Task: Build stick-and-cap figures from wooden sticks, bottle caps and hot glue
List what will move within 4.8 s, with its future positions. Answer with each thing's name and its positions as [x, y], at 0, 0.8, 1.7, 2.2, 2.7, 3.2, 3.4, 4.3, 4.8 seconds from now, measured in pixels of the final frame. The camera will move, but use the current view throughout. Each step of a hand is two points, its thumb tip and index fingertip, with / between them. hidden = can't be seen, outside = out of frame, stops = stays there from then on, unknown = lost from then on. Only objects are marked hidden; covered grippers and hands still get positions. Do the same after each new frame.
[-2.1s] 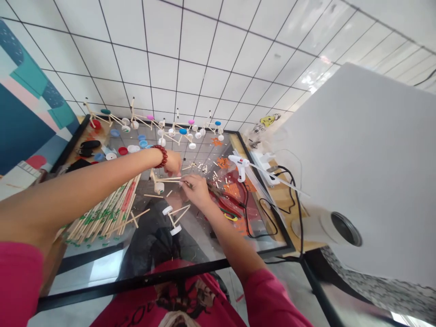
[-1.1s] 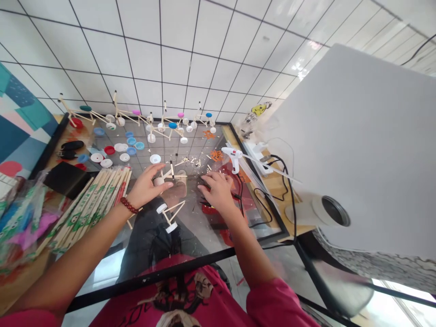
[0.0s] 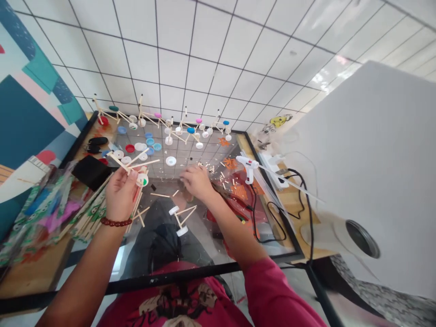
stick frame with white cap wheel: [134, 169] [85, 165] [140, 170] [131, 168] [139, 172] [160, 177] [161, 179] [157, 176] [156, 175]
medium-length wooden stick: [160, 195] [160, 195] [160, 195] [160, 195] [158, 196] [195, 197] stops
short wooden stick piece: [176, 193] hidden hidden hidden hidden hidden hidden [190, 174] [182, 176]
left hand: [140, 171]/[134, 168] [92, 164]/[89, 166] [147, 171]/[140, 168] [141, 169]/[129, 165] [152, 180]/[136, 165] [167, 188]/[157, 170] [167, 190]/[159, 172] [164, 186]/[155, 172] [164, 185]/[154, 171]
right hand: [183, 179]/[180, 179] [262, 162]/[259, 162] [251, 212]/[246, 212] [180, 189]/[175, 181] [168, 195]/[168, 195] [201, 193]/[201, 194] [204, 188]/[202, 190] [194, 175]/[194, 177] [194, 185]/[184, 170]

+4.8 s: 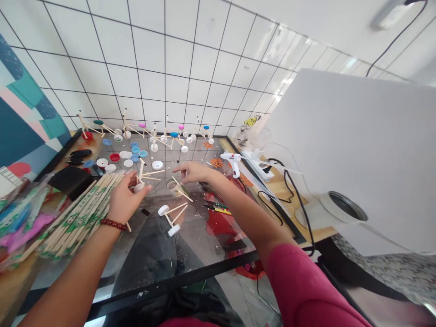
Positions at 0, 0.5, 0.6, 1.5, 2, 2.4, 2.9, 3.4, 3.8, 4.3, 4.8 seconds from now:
stick frame with white cap wheel: [142, 177] [152, 178] [150, 176] [148, 171] [144, 173] [143, 172] [133, 176] [125, 179] [121, 177] stops
red-handled pliers: [221, 195] [221, 195] [221, 195] [221, 195] [226, 194] [237, 194] [238, 197] [240, 200] stops
short wooden stick piece: [175, 180] [175, 180] [175, 180] [175, 180] [175, 180] [175, 180] [175, 180] [175, 180] [164, 181] [166, 185] [167, 185]
left hand: [151, 185]/[141, 174] [158, 187]/[148, 174] [158, 187]/[148, 174] [156, 181]/[145, 171] [154, 181]/[141, 174] [152, 180]/[139, 171] [141, 187]/[132, 174] [133, 185]/[126, 174] [128, 186]/[119, 179] [131, 189]/[122, 177] [130, 188]/[120, 176]
right hand: [183, 185]/[173, 172] [175, 188]/[171, 173] [182, 186]/[178, 174] [233, 189]/[229, 189] [227, 199]/[226, 192] [236, 196]/[236, 193] [215, 178]/[215, 181] [201, 174]/[200, 176] [165, 180]/[166, 185] [179, 181]/[174, 177] [169, 187]/[167, 184]

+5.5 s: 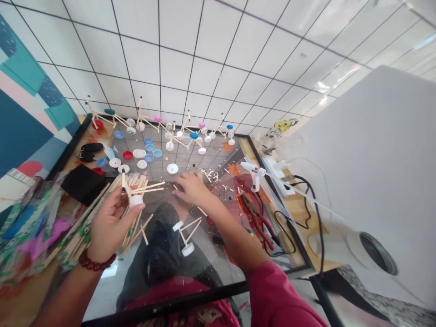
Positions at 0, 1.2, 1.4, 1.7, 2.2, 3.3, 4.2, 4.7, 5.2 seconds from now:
stick frame with white cap wheel: [136, 191] [173, 184] stops
white hot glue gun: [254, 172] [254, 172] [254, 172] [254, 172] [254, 172] [256, 171] [223, 189] [228, 191] [228, 191]
left hand: [145, 203]/[135, 185] [176, 196]/[165, 176] [176, 197]/[166, 177] [178, 197]/[167, 177] [177, 196]/[167, 176] [178, 197]/[168, 177] [177, 197]/[166, 177] [178, 194]/[168, 181] [178, 194]/[170, 182]
right hand: [175, 190]/[174, 185] [189, 193]/[188, 188] [188, 194]/[187, 188] [189, 196]/[187, 184] [204, 193]/[199, 186] [250, 180]/[255, 177] [221, 195]/[224, 199] [225, 199]/[223, 194] [225, 199]/[223, 195]

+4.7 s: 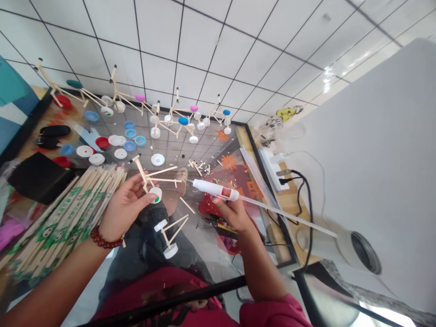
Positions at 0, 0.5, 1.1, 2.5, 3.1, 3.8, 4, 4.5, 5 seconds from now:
white hot glue gun: [217, 190] [217, 190] [216, 190] [215, 191] [214, 191] [222, 189] [232, 183] [244, 169] [244, 167]
right hand: [213, 198]/[212, 191] [214, 197]/[212, 192] [213, 196]/[211, 194] [212, 198]/[210, 195] [211, 199]/[210, 195] [218, 195]/[214, 189] [227, 189]/[225, 183] [238, 172]/[237, 175] [239, 181]/[246, 176]

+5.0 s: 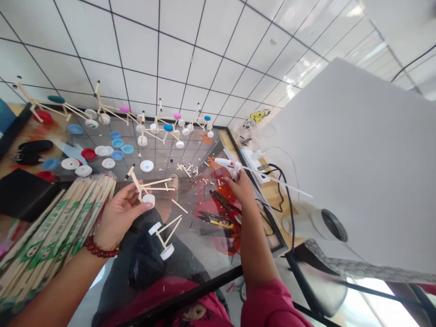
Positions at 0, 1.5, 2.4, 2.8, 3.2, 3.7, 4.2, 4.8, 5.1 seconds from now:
stick frame with white cap wheel: [146, 188] [153, 193] [151, 194] [151, 193] [151, 194] [141, 186] [148, 184] stops
left hand: [155, 201]/[144, 184] [159, 209]/[150, 188] [151, 206]/[143, 186] [152, 207]/[145, 187] [152, 207]/[145, 187] [147, 200]/[133, 178] [153, 198]/[139, 177] stops
right hand: [226, 179]/[232, 174] [166, 196]/[165, 195] [153, 195]/[152, 197] [153, 194]/[150, 192] [154, 194]/[150, 191] [177, 187]/[174, 183] [173, 195]/[170, 187] stops

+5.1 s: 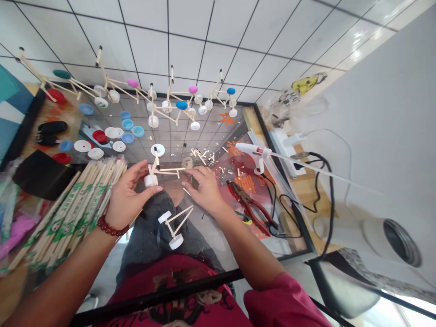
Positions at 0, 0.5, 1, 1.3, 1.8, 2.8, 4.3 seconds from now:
right hand: [184, 182]/[181, 174] [184, 182]/[181, 174] [184, 182]/[181, 174] [185, 180]/[182, 173] [186, 182]/[182, 174] [182, 182]/[178, 178] [187, 184]/[183, 164]

